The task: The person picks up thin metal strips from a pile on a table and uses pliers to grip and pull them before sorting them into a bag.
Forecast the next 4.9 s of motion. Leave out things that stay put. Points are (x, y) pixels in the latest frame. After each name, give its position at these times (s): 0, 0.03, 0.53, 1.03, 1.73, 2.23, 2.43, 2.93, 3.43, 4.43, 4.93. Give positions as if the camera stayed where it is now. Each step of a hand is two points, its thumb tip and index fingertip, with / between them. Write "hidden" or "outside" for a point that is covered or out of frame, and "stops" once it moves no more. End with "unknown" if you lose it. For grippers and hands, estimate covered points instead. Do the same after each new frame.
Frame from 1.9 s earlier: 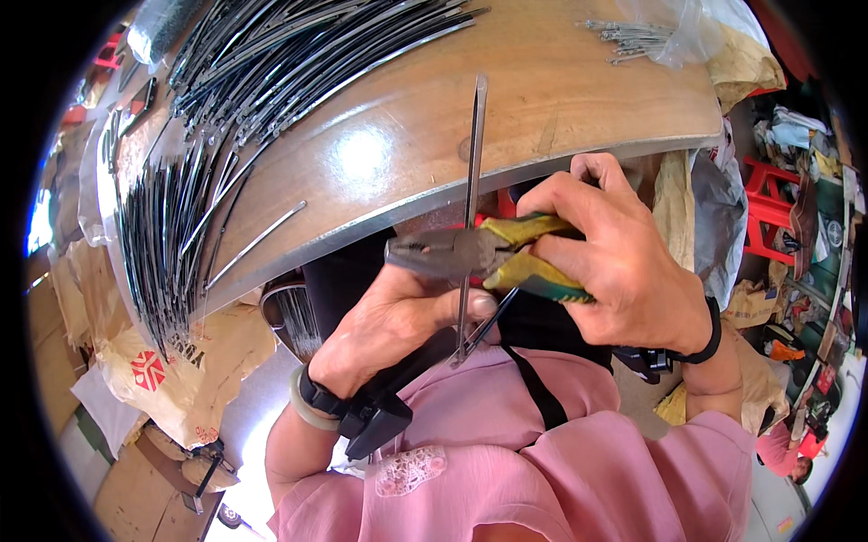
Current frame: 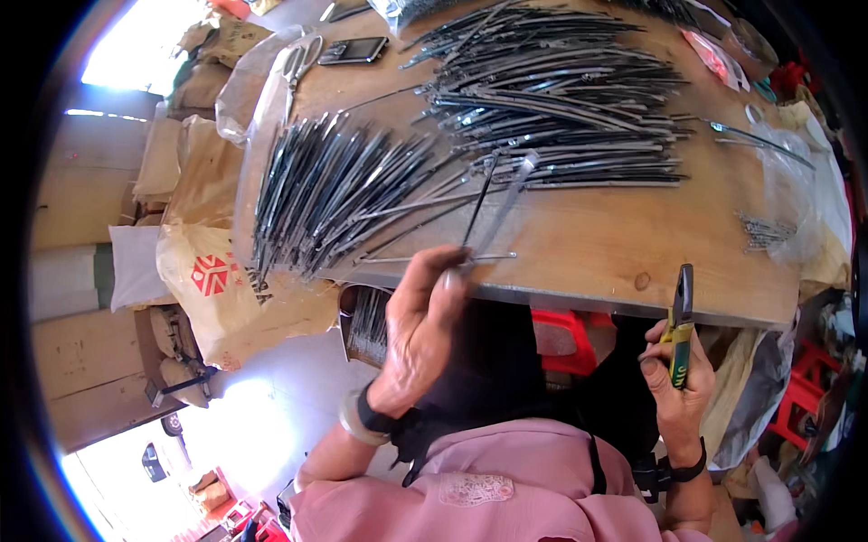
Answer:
pliers with yellow-green handles: (681, 329) (681, 325) (648, 328) (647, 325) (734, 228) (732, 226) (741, 207) (784, 309) (753, 336) (675, 345) (618, 363)
hinged dark metal strip: (488, 224) (476, 224) (437, 202) hidden hidden hidden hidden hidden hidden hidden hidden
hinged dark metal strip: hidden hidden hidden hidden hidden hidden (496, 199) (472, 233) (547, 324) (556, 329) (566, 334)
thin silver wire: hidden hidden hidden hidden hidden hidden hidden hidden (644, 374) (601, 387) (582, 393)
short silver metal strip: (437, 257) (437, 257) (442, 224) hidden hidden hidden hidden hidden hidden hidden hidden
left hand: (465, 277)/(462, 255) (454, 281)/(443, 249) (397, 247)/(404, 202) (364, 230)/(356, 194) (480, 195)/(491, 167) (485, 176)/(492, 159) (444, 221)/(446, 218) (433, 362)/(482, 310) (588, 387)/(594, 375) (561, 404)/(566, 400) (554, 411)/(557, 411)
right hand: (638, 361)/(646, 355) (644, 355)/(651, 352) (624, 355)/(634, 352) (626, 364)/(633, 356) (754, 267)/(756, 256) (750, 253)/(754, 250) (756, 254)/(766, 248) (771, 327)/(771, 313) (702, 376)/(710, 359) (628, 389)/(634, 376) (634, 396)/(644, 373)

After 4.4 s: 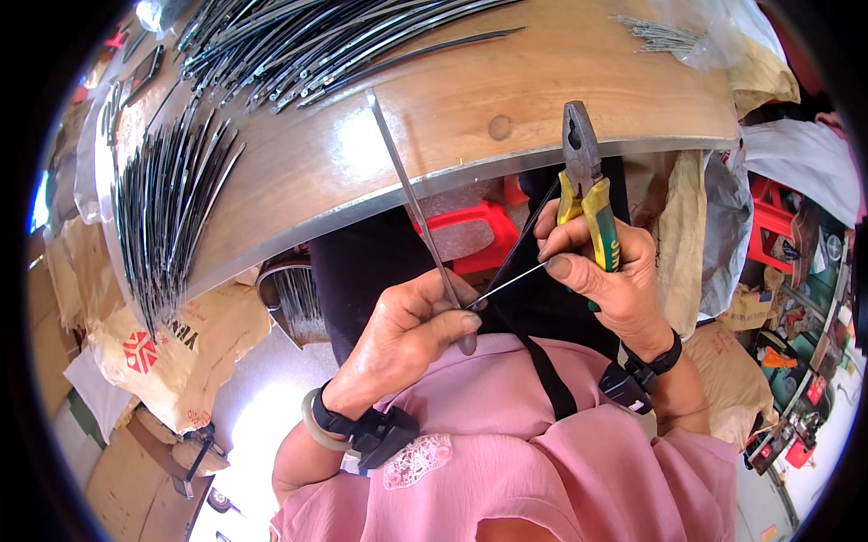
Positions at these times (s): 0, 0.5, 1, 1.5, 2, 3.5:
pliers with yellow-green handles: (589, 196) (519, 246) (497, 273) (556, 254) (491, 298) outside
hinged dark metal strip: (426, 233) (442, 233) (462, 230) (456, 234) (454, 329) hidden
thin silver wire: (510, 282) (495, 295) hidden hidden hidden hidden
left hand: (472, 320)/(476, 311) (468, 330)/(473, 328) (459, 310)/(480, 283) (433, 272)/(447, 276) (411, 290)/(417, 291) (301, 122)/(302, 101)
right hand: (543, 275)/(548, 254) (561, 278)/(558, 247) (552, 289)/(543, 269) (542, 311)/(554, 272) (526, 333)/(518, 295) (680, 39)/(693, 13)

